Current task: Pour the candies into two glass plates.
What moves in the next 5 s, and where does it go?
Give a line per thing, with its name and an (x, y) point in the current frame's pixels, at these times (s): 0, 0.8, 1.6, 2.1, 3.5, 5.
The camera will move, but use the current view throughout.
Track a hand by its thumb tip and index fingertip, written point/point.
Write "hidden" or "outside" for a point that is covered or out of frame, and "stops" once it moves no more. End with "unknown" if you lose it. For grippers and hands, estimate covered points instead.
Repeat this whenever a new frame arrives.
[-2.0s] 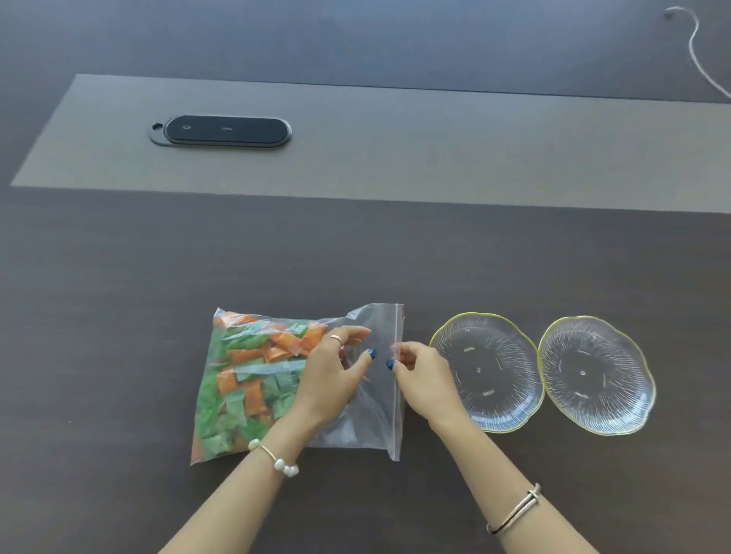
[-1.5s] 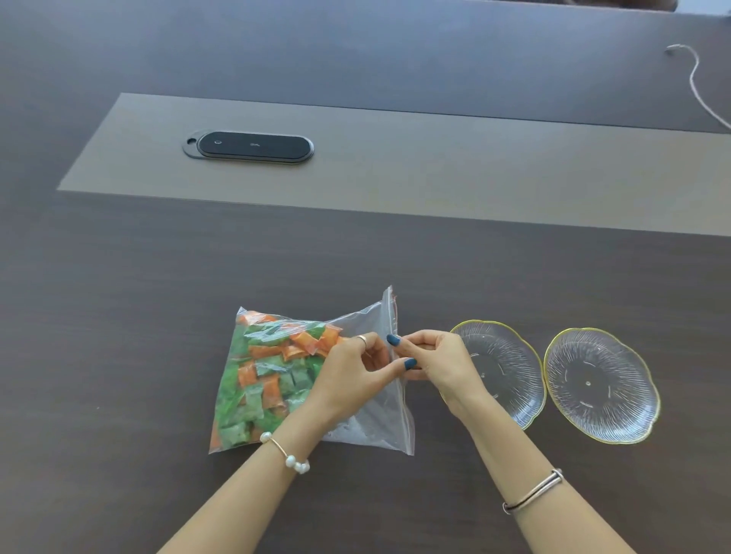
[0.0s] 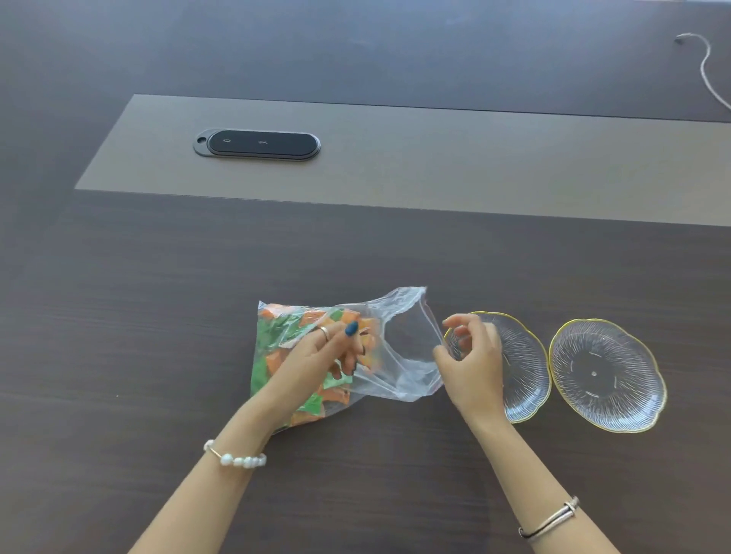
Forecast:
clear plastic zip bag: (346, 354) (348, 355) (465, 363) (463, 363) (438, 357) (627, 357)
left hand: (358, 325)/(362, 357) (271, 330)/(278, 343) (381, 287)/(394, 303) (379, 284)/(389, 306) (312, 278)/(325, 298) (572, 285)/(578, 294)
right hand: (438, 348)/(438, 326) (418, 316)/(402, 318) (580, 344)/(566, 338) (564, 332)/(544, 324) (573, 318)/(549, 309) outside

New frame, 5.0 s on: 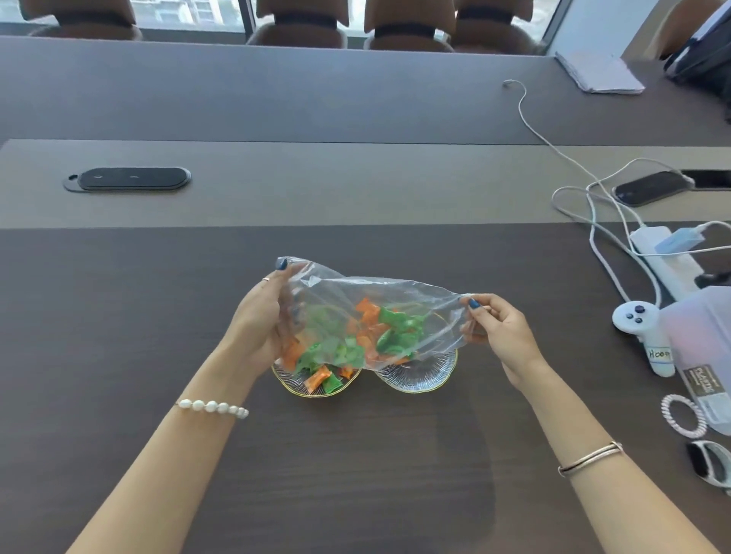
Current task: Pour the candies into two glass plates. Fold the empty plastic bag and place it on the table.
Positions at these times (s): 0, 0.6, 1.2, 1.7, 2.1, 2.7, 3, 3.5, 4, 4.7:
clear plastic zip bag: (371, 320) (382, 305) (384, 303) (393, 302) (388, 274) (361, 269) (287, 277) (145, 295) (123, 328) (111, 340)
left hand: (305, 265)/(312, 272) (368, 258)/(367, 246) (370, 323)/(333, 245) (370, 300)/(370, 217) unknown
right hand: (473, 305)/(460, 301) (463, 317)/(452, 313) (463, 319)/(454, 315) (462, 315)/(452, 310) (458, 303)/(449, 298) (462, 274)/(451, 265) (386, 262)/(372, 252) (205, 260)/(199, 256) (177, 295)/(176, 291) (186, 300)/(197, 295)

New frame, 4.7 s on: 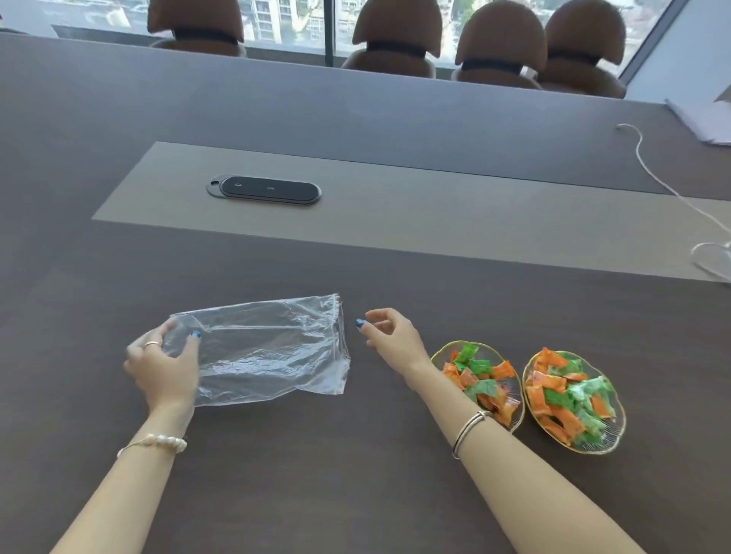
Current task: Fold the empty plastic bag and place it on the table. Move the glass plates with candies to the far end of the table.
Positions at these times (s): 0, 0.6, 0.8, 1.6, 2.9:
gold-rimmed glass plate: (477, 387) (477, 387) (472, 391) (467, 367) (418, 207)
gold-rimmed glass plate: (573, 402) (573, 402) (573, 401) (563, 384) (489, 211)
left hand: (193, 335)/(178, 320) (453, 376)/(453, 355) (441, 389)/(430, 363) (437, 383)/(430, 364) (398, 216)/(391, 209)
right hand: (362, 323)/(364, 318) (620, 380)/(618, 370) (627, 418)/(632, 397) (612, 408)/(613, 388) (512, 225)/(518, 217)

